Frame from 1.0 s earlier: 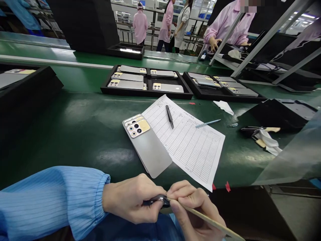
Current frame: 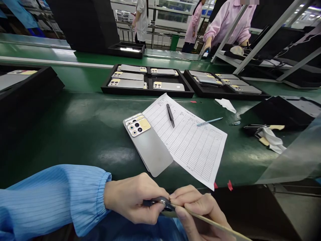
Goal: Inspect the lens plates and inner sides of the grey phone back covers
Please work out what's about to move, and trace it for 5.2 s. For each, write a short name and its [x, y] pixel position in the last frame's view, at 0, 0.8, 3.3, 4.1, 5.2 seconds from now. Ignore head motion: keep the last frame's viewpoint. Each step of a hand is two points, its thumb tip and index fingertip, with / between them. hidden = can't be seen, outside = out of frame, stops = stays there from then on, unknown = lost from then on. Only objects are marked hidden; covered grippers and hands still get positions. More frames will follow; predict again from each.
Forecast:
grey phone back cover: [162, 204] [163, 200] [147, 182] [146, 140] hidden
stack of grey phone back covers: [149, 145] [149, 145] [149, 145] [145, 145] [141, 132]
flat wooden stick: [213, 224] [207, 223] [220, 131] [220, 131] hidden
left hand: [159, 208]/[163, 218] [157, 206]/[155, 211] [145, 147]/[148, 158] [123, 111]/[125, 102] [138, 120]/[136, 113]
right hand: [180, 204]/[188, 211] [176, 198]/[182, 207] [190, 154]/[188, 146] [140, 154]/[154, 136] [141, 138]/[143, 128]

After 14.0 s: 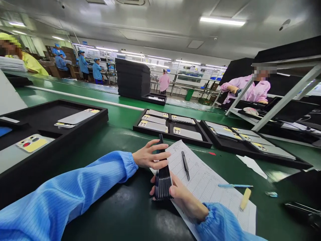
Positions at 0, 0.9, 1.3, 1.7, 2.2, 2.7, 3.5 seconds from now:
stack of grey phone back covers: [163, 174] [165, 174] [166, 176] [168, 176] [169, 176] [169, 181] [174, 176]
left hand: [162, 161]/[164, 166] [165, 162]/[167, 166] [165, 165]/[169, 171] [167, 167]/[171, 171] [163, 138]/[166, 124] [182, 152]/[184, 145] [187, 192]/[196, 150]
right hand: [171, 190]/[158, 170] [165, 193]/[158, 167] [168, 187]/[160, 172] [166, 187]/[160, 172] [165, 191]/[162, 173] [163, 198]/[161, 171] [163, 198]/[173, 162]

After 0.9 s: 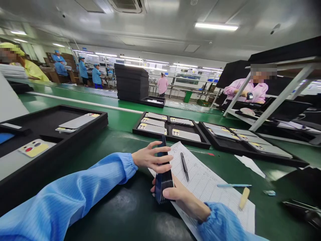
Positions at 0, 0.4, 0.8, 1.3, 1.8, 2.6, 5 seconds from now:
stack of grey phone back covers: [164, 175] [165, 177] [167, 177] [168, 177] [167, 181] [172, 176] [174, 205]
left hand: [164, 163]/[165, 167] [164, 167]/[168, 172] [166, 168]/[170, 172] [162, 140]/[164, 126] [179, 153]/[181, 146] [184, 190]/[190, 150] outside/[200, 186]
right hand: [163, 193]/[157, 168] [167, 187]/[159, 173] [164, 188]/[160, 174] [164, 192]/[161, 174] [162, 198]/[160, 173] [162, 199]/[171, 163] unknown

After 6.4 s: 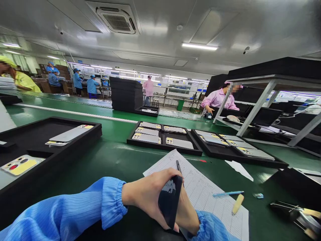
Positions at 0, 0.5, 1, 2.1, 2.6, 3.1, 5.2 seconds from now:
stack of grey phone back covers: [171, 201] [171, 199] [170, 201] [165, 182] [171, 189] [177, 191] [165, 195]
left hand: outside/[185, 181] [175, 239]/[186, 180] [174, 240]/[185, 179] [169, 197]/[173, 190] [172, 217]/[178, 224] [162, 200]/[190, 201] [167, 196]/[173, 197]
right hand: [159, 202]/[164, 178] [157, 201]/[163, 175] [157, 202]/[163, 177] [170, 174]/[162, 170] [174, 181]/[166, 185] [176, 176]/[165, 176] [167, 201]/[166, 181]

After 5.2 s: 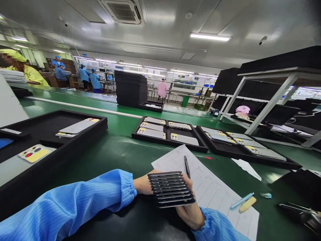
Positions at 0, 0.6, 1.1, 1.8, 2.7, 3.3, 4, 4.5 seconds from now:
stack of grey phone back covers: [171, 189] [172, 188] [171, 184] [153, 200] [160, 205] [157, 210] [161, 216] [161, 216]
left hand: [173, 190]/[178, 191] [171, 191]/[172, 191] unknown
right hand: [172, 195]/[172, 176] [175, 194]/[174, 176] [174, 194]/[173, 179] [169, 209]/[167, 206] [166, 184]/[162, 183] [164, 196]/[172, 171] [173, 180]/[165, 175] [173, 181]/[165, 176]

